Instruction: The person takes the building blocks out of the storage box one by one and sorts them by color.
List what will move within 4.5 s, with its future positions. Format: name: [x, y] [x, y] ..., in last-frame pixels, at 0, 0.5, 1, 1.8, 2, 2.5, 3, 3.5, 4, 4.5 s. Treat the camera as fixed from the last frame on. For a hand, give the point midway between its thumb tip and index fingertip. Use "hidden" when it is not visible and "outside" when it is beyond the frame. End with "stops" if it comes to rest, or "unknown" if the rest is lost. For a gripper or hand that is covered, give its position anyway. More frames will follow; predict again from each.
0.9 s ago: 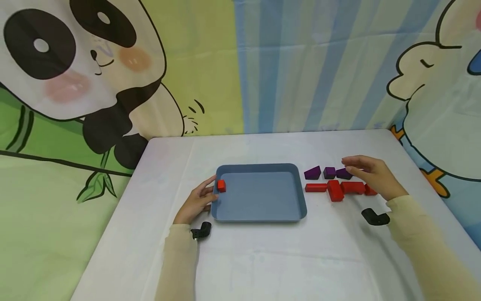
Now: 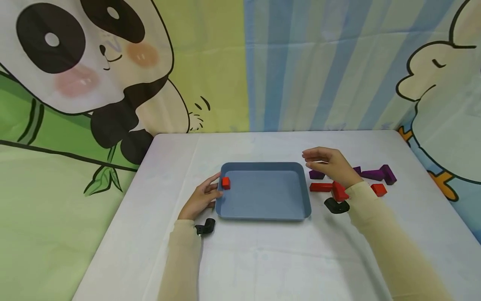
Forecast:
small red cube block: [225, 182] [225, 182] [225, 182] [225, 182] [225, 182] [226, 182] [230, 177] [245, 169] [271, 164] [303, 164]
right hand: [304, 159] [277, 160] [253, 164] [234, 176] [231, 178] [224, 182] [227, 177] [243, 169] [270, 163] [301, 163]

